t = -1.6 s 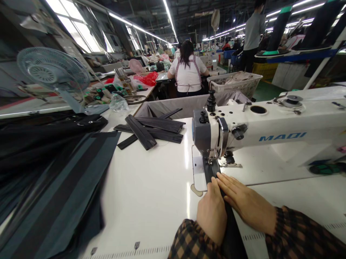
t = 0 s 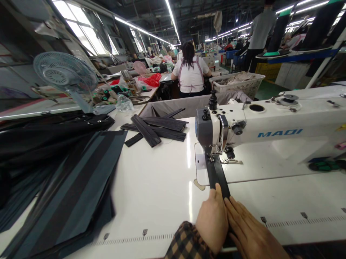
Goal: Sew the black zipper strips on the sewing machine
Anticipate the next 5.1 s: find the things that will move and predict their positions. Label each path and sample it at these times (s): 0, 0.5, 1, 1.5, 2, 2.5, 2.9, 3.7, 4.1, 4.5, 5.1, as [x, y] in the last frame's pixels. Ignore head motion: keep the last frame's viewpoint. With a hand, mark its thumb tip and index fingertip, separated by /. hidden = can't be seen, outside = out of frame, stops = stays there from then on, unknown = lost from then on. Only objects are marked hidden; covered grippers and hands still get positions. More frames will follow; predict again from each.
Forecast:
black folded fabric strip: [224, 194] [224, 207] [224, 206] [217, 187] [216, 181] [215, 180] [214, 173] [214, 172] [213, 167] [211, 162] [208, 163]
left hand: [220, 201]/[219, 185] [215, 201]/[219, 184] [218, 208]/[219, 177] [216, 197]/[219, 178] [212, 187]/[216, 172] [212, 184]/[216, 172] [212, 206]/[218, 195] [215, 192]/[218, 183] [212, 189]/[217, 178] [208, 178]/[214, 173] [203, 177]/[210, 171]
right hand: [235, 232]/[224, 213] [231, 192]/[221, 176] [227, 197]/[217, 183] [227, 196]/[217, 181] [224, 189]/[214, 174] [223, 186]/[215, 172] [227, 203]/[221, 200] [225, 202]/[220, 205] [223, 193]/[216, 194] [218, 176]/[212, 175] [216, 173]/[212, 172]

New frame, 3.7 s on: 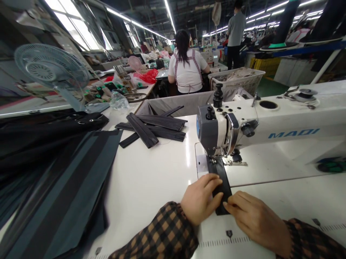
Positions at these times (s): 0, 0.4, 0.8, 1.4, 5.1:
black folded fabric strip: [219, 176] [218, 171] [215, 165] [211, 165] outside
left hand: [221, 200]/[223, 189] [217, 196]/[222, 183] [212, 184]/[218, 177] [206, 181]/[214, 174] outside/[125, 219]
right hand: [233, 212]/[227, 215] [230, 202]/[222, 202] [223, 181]/[216, 180] [220, 177]/[216, 176] unknown

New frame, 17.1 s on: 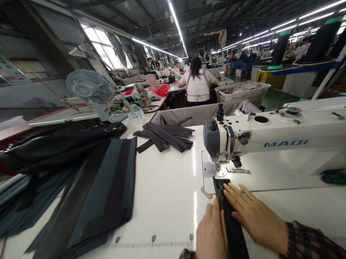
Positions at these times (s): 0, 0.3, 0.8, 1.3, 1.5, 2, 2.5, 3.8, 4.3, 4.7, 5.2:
black and teal fabric strip: [234, 230] [238, 234] [237, 230] [237, 228] [237, 229] [239, 240] [220, 207] [235, 231] [237, 233] [236, 231] [231, 212]
left hand: [219, 216]/[217, 199] [223, 215]/[222, 194] [225, 202]/[226, 189] [223, 203]/[224, 186] [221, 207]/[221, 187] [223, 206]/[222, 188] [207, 200]/[207, 195] [218, 207]/[220, 188] [224, 203]/[223, 186] [223, 203]/[222, 187] [220, 187]/[220, 173]
right hand: [234, 213]/[222, 195] [235, 212]/[223, 193] [235, 211]/[225, 192] [235, 210]/[223, 191] [234, 210]/[224, 190] [235, 211]/[224, 192] [227, 215]/[222, 197] [234, 212]/[223, 194] [234, 212]/[225, 192] [234, 209]/[223, 191] [229, 192]/[220, 176]

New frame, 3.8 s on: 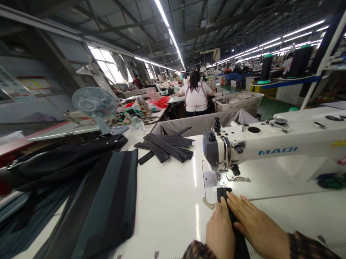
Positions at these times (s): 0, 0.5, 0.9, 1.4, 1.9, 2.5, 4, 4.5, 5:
black and teal fabric strip: [240, 241] [242, 244] [241, 241] [235, 222] [236, 221] [238, 227] hidden outside outside
left hand: [222, 217]/[223, 197] [228, 212]/[226, 195] [226, 213]/[225, 196] [223, 197]/[222, 182] [223, 196]/[223, 183] [223, 195]/[224, 189] unknown
right hand: [238, 222]/[226, 203] [238, 221]/[228, 201] [238, 219]/[226, 200] [232, 201]/[222, 185] [231, 197]/[221, 183] [232, 205]/[224, 191] unknown

